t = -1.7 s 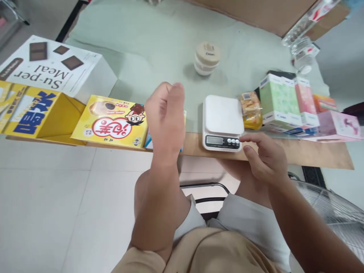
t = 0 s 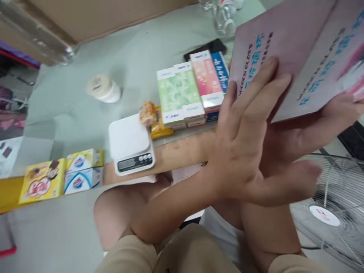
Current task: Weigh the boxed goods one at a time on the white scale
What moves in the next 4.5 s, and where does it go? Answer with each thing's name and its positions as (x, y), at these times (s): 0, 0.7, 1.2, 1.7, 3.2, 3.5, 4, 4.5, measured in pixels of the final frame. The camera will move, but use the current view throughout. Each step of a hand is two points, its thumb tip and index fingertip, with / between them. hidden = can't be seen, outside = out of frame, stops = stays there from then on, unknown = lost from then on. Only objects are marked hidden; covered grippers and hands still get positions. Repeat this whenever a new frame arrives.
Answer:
pink glass-cup gift box: (301, 57) (71, 149) (68, 152) (62, 149) (48, 151) (50, 151) (46, 149) (46, 149)
right hand: (326, 104)/(337, 50) (103, 140)/(92, 119) (112, 145)/(97, 125) (88, 173)/(99, 152) (45, 173)/(40, 153) (42, 177)/(40, 155) unknown

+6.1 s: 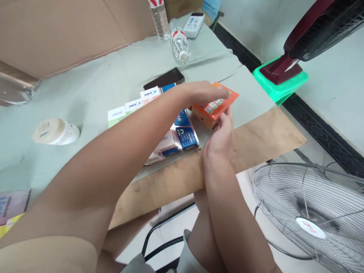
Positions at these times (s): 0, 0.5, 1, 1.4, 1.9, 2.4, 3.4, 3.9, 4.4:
orange laundry soap pack: (215, 105) (195, 108) outside (16, 236) (18, 231) (21, 229) (44, 215) (11, 207) (17, 212)

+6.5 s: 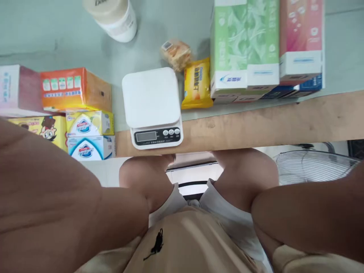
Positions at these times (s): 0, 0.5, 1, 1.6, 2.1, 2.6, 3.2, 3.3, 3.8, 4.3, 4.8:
blue Yunnan Baiyao toothpaste box: (312, 82) (312, 82) (312, 82) (271, 61) (289, 52) (279, 10) (168, 92) (164, 94) (166, 93) (127, 103) (113, 101)

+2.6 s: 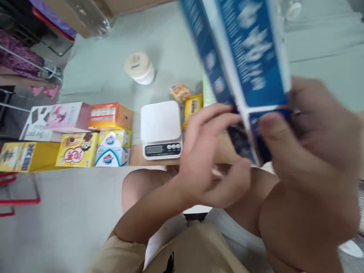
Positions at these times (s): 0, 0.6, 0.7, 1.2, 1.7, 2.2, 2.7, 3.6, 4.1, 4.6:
blue Yunnan Baiyao toothpaste box: (245, 68) (155, 118) (154, 119) (158, 119) (132, 127) (128, 125) (130, 131) stops
pink and white toothpaste box: (261, 75) (261, 75) (261, 75) (261, 75) (261, 75) (261, 75) (261, 75) (261, 73) (304, 50) (137, 92)
left hand: (248, 159)/(249, 118) (152, 148)/(142, 133) (149, 146)/(141, 131) (138, 145)/(130, 131) (85, 154)/(92, 136) (86, 158)/(107, 137) (104, 159)/(117, 137) (293, 139)/(278, 120) (311, 132)/(284, 93) (133, 110)/(141, 100)

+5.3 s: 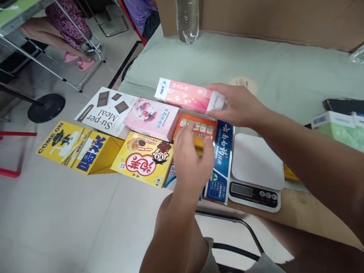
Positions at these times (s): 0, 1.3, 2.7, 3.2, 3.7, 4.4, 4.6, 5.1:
pink and white toothpaste box: (189, 96) (194, 106) stops
blue Yunnan Baiyao toothpaste box: outside outside outside outside (241, 159) (232, 157) (231, 156) (228, 155)
left hand: (207, 137)/(197, 123) (245, 152)/(252, 146) outside outside (235, 183)/(239, 146) (219, 165)/(217, 172) (221, 167)/(216, 174) (224, 165)/(223, 169)

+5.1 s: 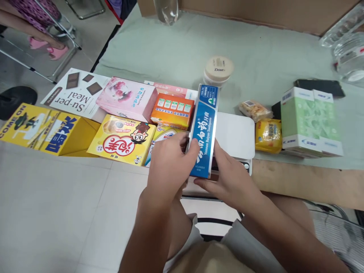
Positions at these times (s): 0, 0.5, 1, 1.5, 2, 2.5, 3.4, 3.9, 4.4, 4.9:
green and white toothpaste box: (300, 121) (300, 121) (304, 112) (314, 118) (309, 116) (259, 126) (242, 133) (255, 128) (235, 63) (171, 76)
left hand: (195, 138)/(196, 144) (304, 154)/(309, 155) (307, 145)/(303, 132) (317, 143)/(309, 140) (304, 130)/(305, 132) (257, 154)/(267, 135) (255, 153)/(241, 127) (342, 192)/(290, 139) (168, 119)/(176, 103) (180, 127)/(182, 114)
right hand: (195, 177)/(203, 139) (301, 156)/(297, 142) (304, 160)/(299, 136) (304, 159)/(303, 149) (307, 155)/(318, 130) unknown

